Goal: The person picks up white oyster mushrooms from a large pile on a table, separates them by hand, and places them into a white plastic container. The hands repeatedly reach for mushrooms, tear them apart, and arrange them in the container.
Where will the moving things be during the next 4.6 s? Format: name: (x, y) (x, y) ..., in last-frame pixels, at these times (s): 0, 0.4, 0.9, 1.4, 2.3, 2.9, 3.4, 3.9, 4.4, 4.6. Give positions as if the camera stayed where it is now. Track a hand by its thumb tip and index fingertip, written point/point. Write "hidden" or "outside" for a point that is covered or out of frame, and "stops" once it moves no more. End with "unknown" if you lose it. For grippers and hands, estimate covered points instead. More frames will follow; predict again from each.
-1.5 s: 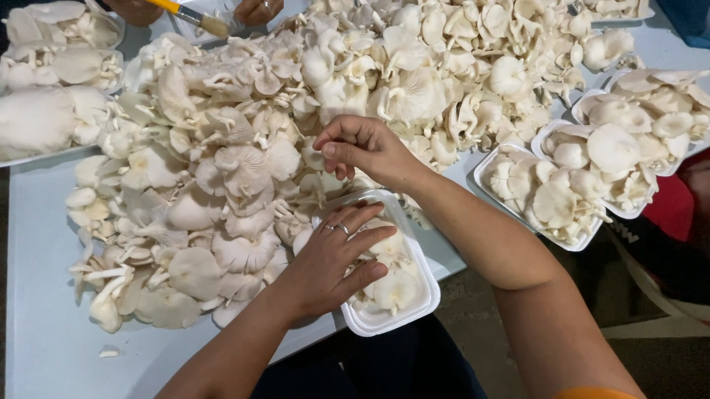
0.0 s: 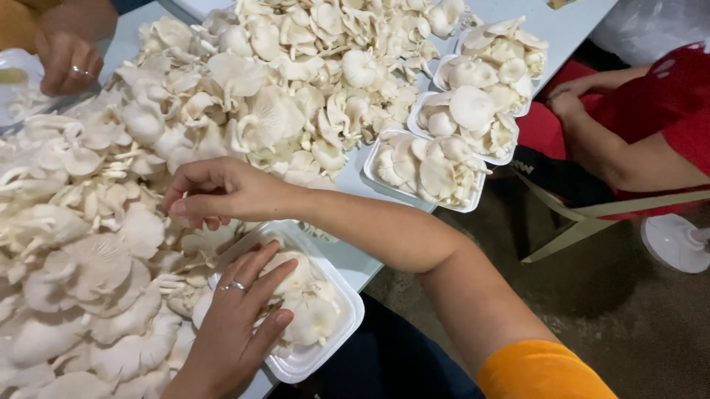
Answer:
tiny white mushroom sliver: (183, 196) (181, 202) (180, 207) stops
right hand: (178, 208)/(167, 210) (174, 216)/(166, 215) (175, 221)/(166, 219) (173, 225)/(165, 223) stops

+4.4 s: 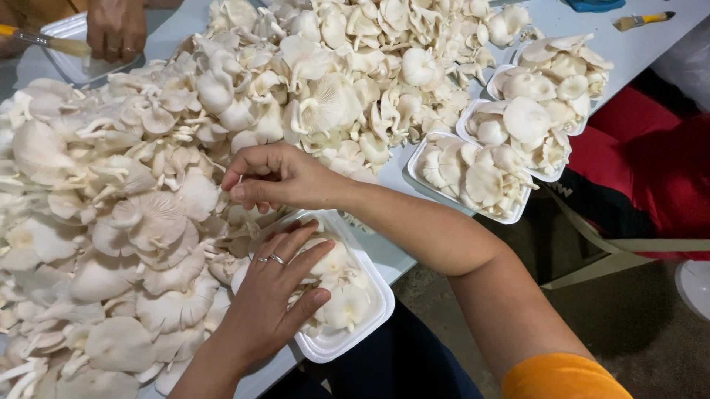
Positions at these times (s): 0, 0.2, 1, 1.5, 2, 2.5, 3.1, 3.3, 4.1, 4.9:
left hand: (326, 289)/(332, 243) (326, 290)/(332, 242) (325, 288)/(332, 243) (326, 288)/(333, 243) (327, 290)/(332, 246) (327, 291)/(332, 245) (321, 282)/(321, 234) (315, 279)/(312, 236) (317, 281)/(314, 249) (317, 281)/(314, 249)
right hand: (234, 194)/(225, 190) (234, 194)/(226, 190) (233, 194)/(223, 191) (234, 193)/(224, 190) (233, 191)/(224, 188) (233, 191)/(226, 186) (232, 233)/(223, 223) (235, 246)/(227, 237) (233, 250)/(261, 238) (233, 251)/(260, 239)

